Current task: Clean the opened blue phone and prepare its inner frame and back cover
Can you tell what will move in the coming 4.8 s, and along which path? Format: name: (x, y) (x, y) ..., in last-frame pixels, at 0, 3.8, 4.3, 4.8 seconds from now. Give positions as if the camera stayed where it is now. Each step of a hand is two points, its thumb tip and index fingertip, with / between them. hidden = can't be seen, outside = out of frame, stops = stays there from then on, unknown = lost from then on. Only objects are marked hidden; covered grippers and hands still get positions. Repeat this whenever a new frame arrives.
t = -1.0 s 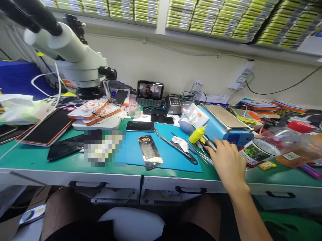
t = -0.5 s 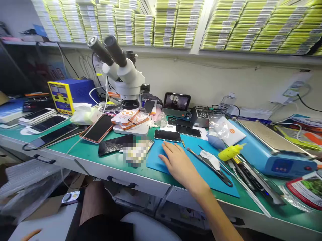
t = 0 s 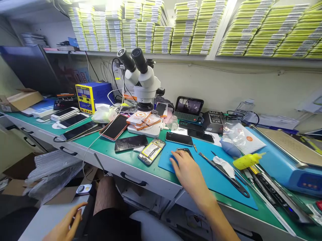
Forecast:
black electric rotary pen tool: (278, 193) (268, 192) (280, 205) (286, 227)
long white charging cable: (93, 143) hidden hidden (193, 177)
right hand: (170, 161)/(171, 154) (258, 188)/(269, 192) (262, 198)/(260, 196) (279, 226)/(253, 209)

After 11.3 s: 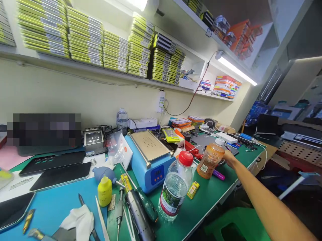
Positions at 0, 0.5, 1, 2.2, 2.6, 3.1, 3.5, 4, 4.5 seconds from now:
white power cable: hidden (196, 80) hidden hidden hidden outside outside (119, 205) (110, 210)

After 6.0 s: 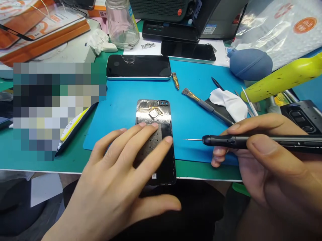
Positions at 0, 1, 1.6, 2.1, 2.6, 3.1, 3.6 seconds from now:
black electric rotary pen tool: (267, 143) (245, 122) (240, 125) (244, 126) (248, 127) (266, 126) (274, 129)
black phone back cover: (155, 142) (156, 143) (161, 135) (165, 135) (160, 142) (158, 144) (159, 146)
left hand: (172, 190)/(168, 138) (179, 186)/(171, 131) (171, 135)/(175, 128) (174, 135)/(178, 126) (169, 128)/(170, 123) (175, 128)/(173, 118) (163, 122)/(167, 122)
right hand: (240, 127)/(230, 128) (230, 114)/(224, 106) (229, 121)/(222, 115) unknown

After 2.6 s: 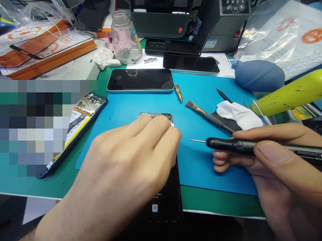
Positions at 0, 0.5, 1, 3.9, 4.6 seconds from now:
black electric rotary pen tool: (269, 150) (295, 153) (309, 157) hidden (277, 181)
black phone back cover: (160, 166) (157, 172) (160, 172) (149, 175) (155, 158)
left hand: (171, 146)/(172, 140) (178, 149)/(176, 135) (165, 139)/(169, 140) unknown
right hand: (251, 144)/(241, 131) (251, 137)/(238, 133) (261, 139)/(246, 135) unknown

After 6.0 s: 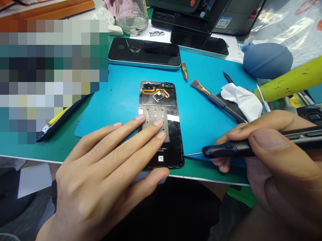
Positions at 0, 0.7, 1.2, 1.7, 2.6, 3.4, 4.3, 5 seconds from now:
black electric rotary pen tool: (267, 143) (260, 144) (260, 144) (265, 144) (269, 141) (267, 141) hidden hidden
black phone back cover: (161, 124) (160, 124) (160, 123) (160, 123) (161, 124) (162, 124) (170, 127) hidden
left hand: (159, 166)/(165, 136) (158, 166)/(166, 137) (159, 165)/(166, 137) (156, 166)/(164, 137) (154, 165)/(163, 137) (153, 164)/(164, 137) (158, 171)/(192, 159) (137, 186)/(188, 170)
right hand: (245, 122)/(231, 136) (238, 130)/(233, 128) (244, 126)/(230, 137) (241, 128)/(236, 124) (250, 123)/(232, 138) (249, 122)/(231, 138) outside/(296, 116) unknown

